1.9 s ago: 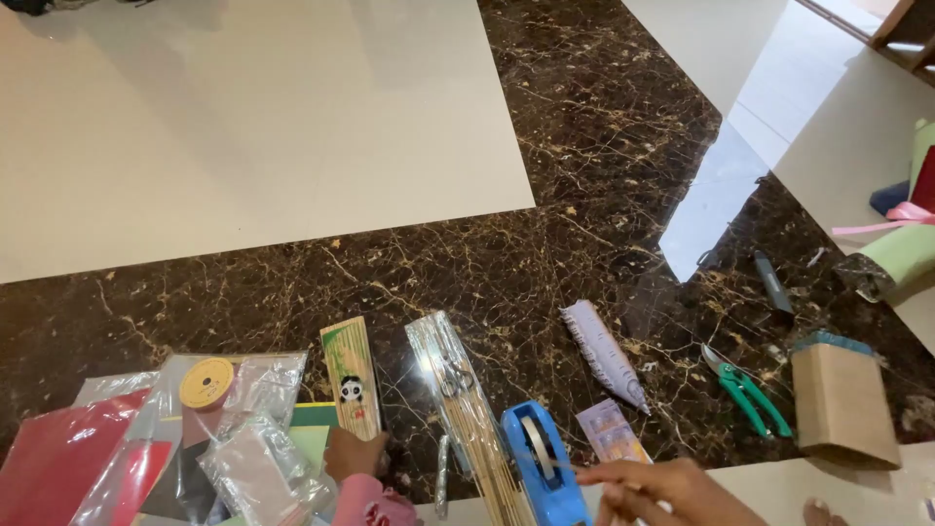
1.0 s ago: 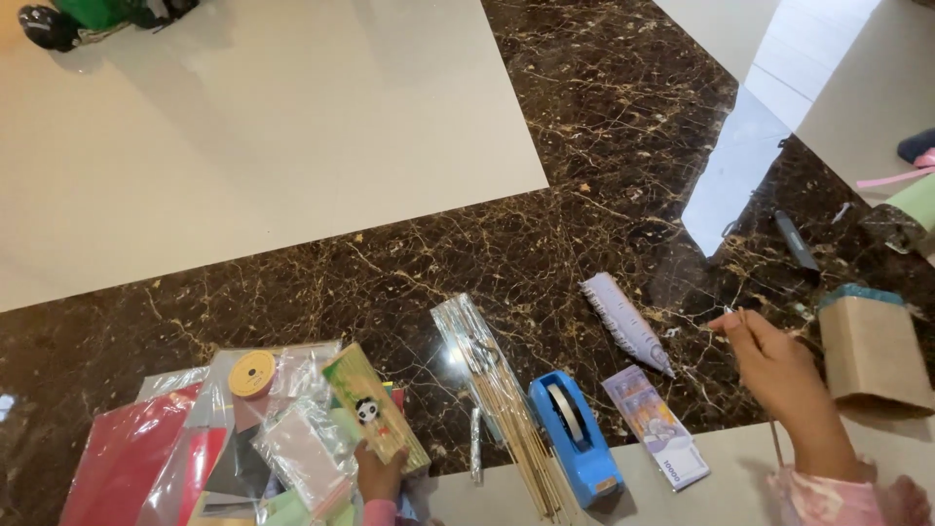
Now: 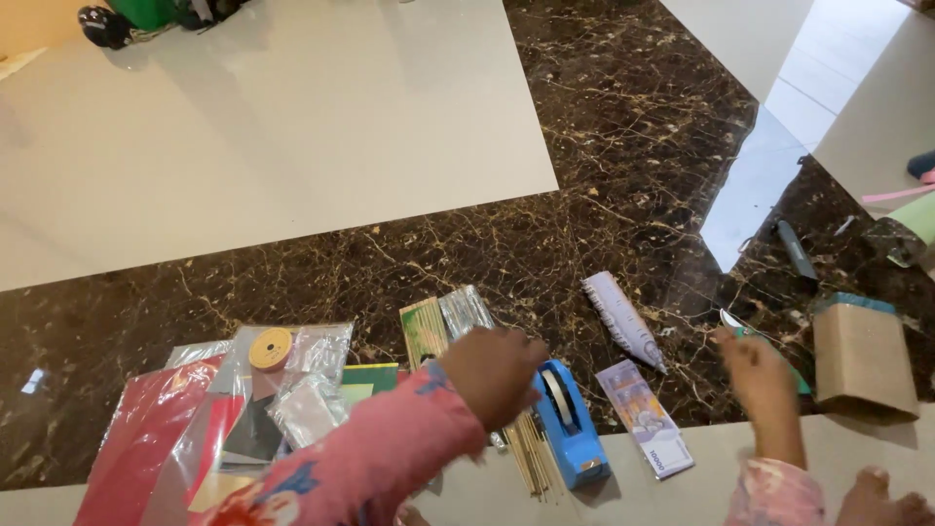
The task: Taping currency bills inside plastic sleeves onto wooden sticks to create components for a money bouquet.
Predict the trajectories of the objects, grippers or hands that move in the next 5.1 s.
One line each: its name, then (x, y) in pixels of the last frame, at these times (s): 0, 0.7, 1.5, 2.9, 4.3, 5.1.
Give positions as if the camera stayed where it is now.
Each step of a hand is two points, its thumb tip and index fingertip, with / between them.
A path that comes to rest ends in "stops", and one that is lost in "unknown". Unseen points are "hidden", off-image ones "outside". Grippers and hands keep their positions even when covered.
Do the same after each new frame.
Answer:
wooden skewer stick: (717, 351) hidden hidden (583, 393) (563, 406) (537, 372)
purple 10000 banknote in plastic sleeve: (644, 419) (632, 417) (612, 390) (540, 336) (552, 346) (515, 295)
stack of sleeved purple banknotes: (644, 422) (644, 422) (606, 397) hidden hidden hidden
left hand: (531, 393)/(523, 368) (458, 427)/(469, 411) (462, 436)/(465, 431) (545, 370)/(554, 361) (552, 392)/(561, 374) (520, 330)/(522, 313)
right hand: (721, 330)/(729, 354) (652, 447)/(684, 438) (646, 396)/(645, 392) (560, 341)/(544, 339) (557, 360)/(563, 341) (546, 372)/(545, 355)

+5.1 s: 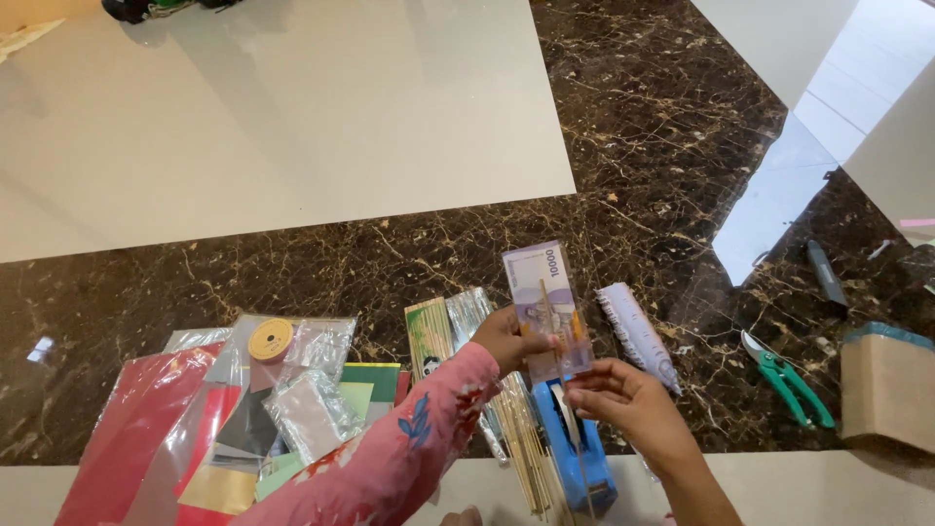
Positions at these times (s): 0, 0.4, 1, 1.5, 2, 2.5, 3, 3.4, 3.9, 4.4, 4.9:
blue tape dispenser: (574, 443) (574, 443) (574, 443) (574, 443) (568, 457) (564, 445) (555, 418) (554, 414) (562, 462) stops
wooden skewer stick: (565, 394) (570, 403) (565, 417) (564, 425) (560, 439) (561, 432) (547, 423) (556, 426) (550, 432) (574, 452) (597, 455)
purple 10000 banknote in plastic sleeve: (548, 311) (552, 317) (549, 333) (550, 344) (549, 357) (557, 362) (542, 357) (552, 363) (545, 369) (575, 382) (602, 355)
left hand: (548, 346)/(550, 325) (552, 352)/(552, 335) (548, 369)/(550, 349) (551, 366)/(552, 361) (549, 379)/(552, 376) (557, 383)/(561, 379) (541, 378)/(540, 378) (551, 383)/(549, 385) (545, 392)/(547, 384) (573, 403)/(568, 408) (599, 375)/(601, 347)
right hand: (577, 397)/(575, 376) (567, 398)/(569, 384) (563, 411)/(559, 406) (560, 417)/(557, 414) (608, 519)/(609, 461) (604, 487)/(587, 457) (580, 452)/(577, 428) (588, 434)/(584, 412) (587, 417)/(583, 412) (598, 452)/(593, 454) (617, 466)/(628, 462)

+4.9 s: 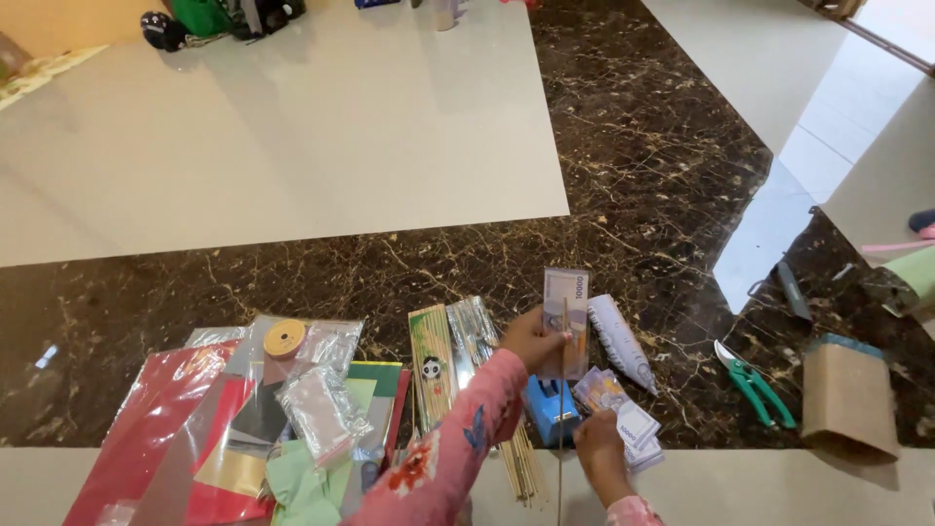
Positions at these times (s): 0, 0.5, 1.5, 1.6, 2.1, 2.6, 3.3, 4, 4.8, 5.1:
wooden skewer stick: (562, 409) (582, 426) (588, 432) (587, 433) (583, 431) (587, 423) (544, 414) stops
purple 10000 banknote in plastic sleeve: (565, 323) (571, 368) (583, 373) (583, 372) (577, 368) (591, 365) (535, 348) stops
left hand: (563, 340)/(565, 316) (578, 381)/(572, 370) (583, 389)/(583, 369) (584, 386)/(583, 363) (574, 381)/(576, 364) (584, 403)/(587, 383) (541, 389)/(538, 378) stops
right hand: (582, 431)/(592, 427) (605, 349)/(603, 339) (593, 355)/(588, 327) (590, 351)/(590, 324) (578, 355)/(628, 309) (592, 353)/(612, 317) (553, 402)/(562, 406) (555, 400)/(551, 403) (555, 415)/(561, 417) (573, 418)/(583, 407)

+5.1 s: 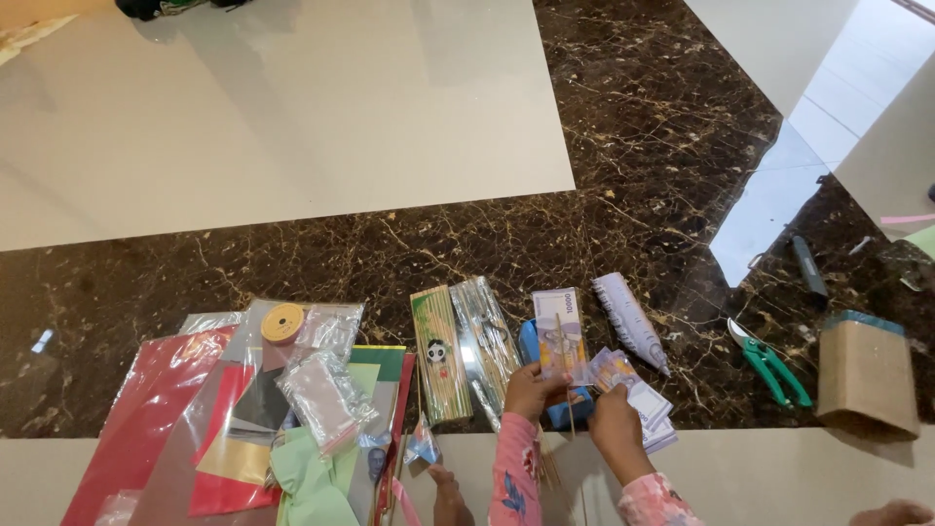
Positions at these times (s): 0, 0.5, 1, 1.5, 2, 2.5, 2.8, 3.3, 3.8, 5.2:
wooden skewer stick: (570, 406) (588, 414) (603, 414) (607, 413) (602, 414) (597, 412) (565, 403) (694, 372) (726, 387) (737, 393)
purple 10000 banknote in plastic sleeve: (561, 339) (580, 344) (601, 348) (603, 348) (596, 344) (581, 335) (505, 328) (685, 297) (703, 330) (704, 334)
purple 10000 banknote in plastic sleeve: (634, 390) (634, 390) (634, 390) (634, 390) (634, 390) (634, 390) (634, 390) (634, 390) (634, 390) (675, 382)
left hand: (567, 380)/(563, 367) (580, 388)/(577, 375) (590, 394)/(590, 379) (595, 390)/(593, 377) (594, 387)/(591, 375) (572, 364)/(579, 366) (514, 354)/(520, 353) (541, 361)/(529, 352) (512, 413)/(511, 409) (540, 489)/(532, 493)
right hand: (600, 414)/(611, 403) (625, 363)/(626, 364) (602, 379)/(605, 379) (603, 377)/(609, 376) (597, 372)/(620, 352) (599, 360)/(614, 330) (573, 441)/(571, 440) (688, 399)/(689, 396) (673, 412)/(683, 401) (661, 403)/(661, 400)

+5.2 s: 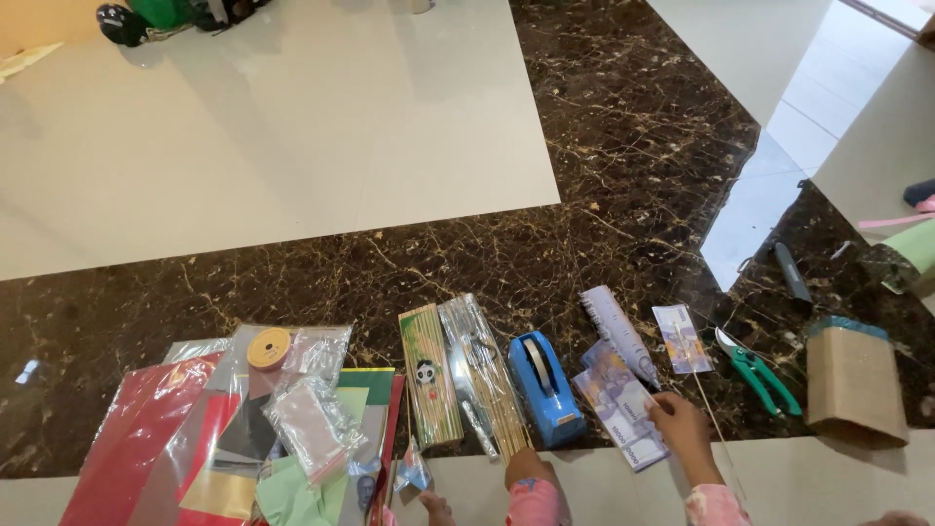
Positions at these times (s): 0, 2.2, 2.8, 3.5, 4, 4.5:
purple 10000 banknote in plastic sleeve: (625, 383) (582, 377) (552, 356) (545, 360) (569, 371) (583, 394)
wooden skewer stick: hidden (571, 436) (591, 441) (617, 386) (618, 381) (605, 355)
left hand: (534, 497)/(527, 501) (536, 379)/(540, 377) (531, 366)/(532, 359) (522, 364)/(515, 355) (516, 365)/(497, 339) (565, 394)/(560, 372)
right hand: (649, 405)/(650, 402) (716, 516)/(688, 489) (565, 401)/(579, 409) (620, 391)/(612, 383) (619, 385)/(611, 378) (605, 364)/(603, 331)

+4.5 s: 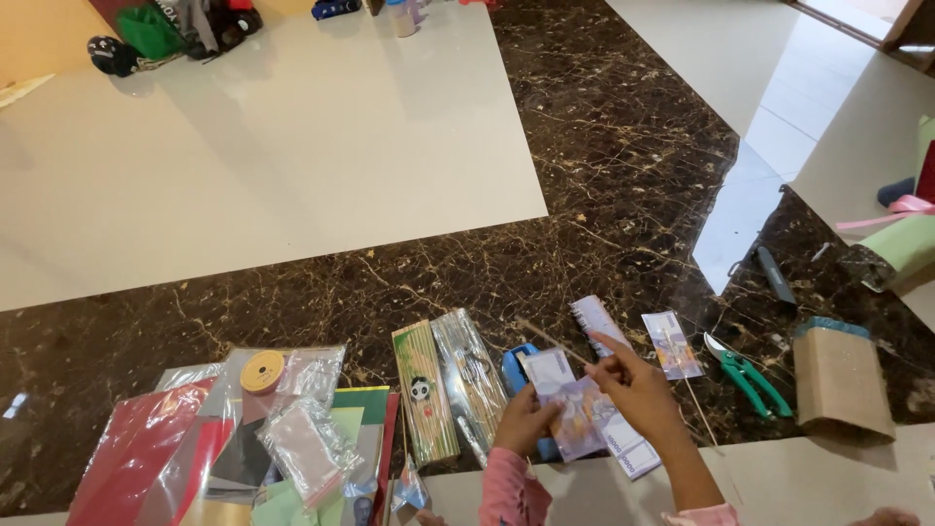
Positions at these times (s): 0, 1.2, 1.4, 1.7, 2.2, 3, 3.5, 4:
purple 10000 banknote in plastic sleeve: (562, 402) (518, 376) (518, 377) (516, 376) (511, 375) (513, 390) stops
wooden skewer stick: (592, 367) (562, 412) (562, 414) (561, 416) (556, 421) (546, 459) stops
left hand: (555, 407)/(550, 385) (519, 379)/(514, 378) (520, 382)/(513, 379) (518, 381)/(514, 376) (516, 382)/(512, 377) (513, 396)/(513, 388) stops
right hand: (592, 376)/(590, 343) (558, 412)/(556, 416) (560, 412)/(558, 418) (558, 414)/(553, 415) (555, 417)/(549, 415) (558, 423)/(560, 424) (566, 431)/(567, 443) (561, 438)/(564, 444)

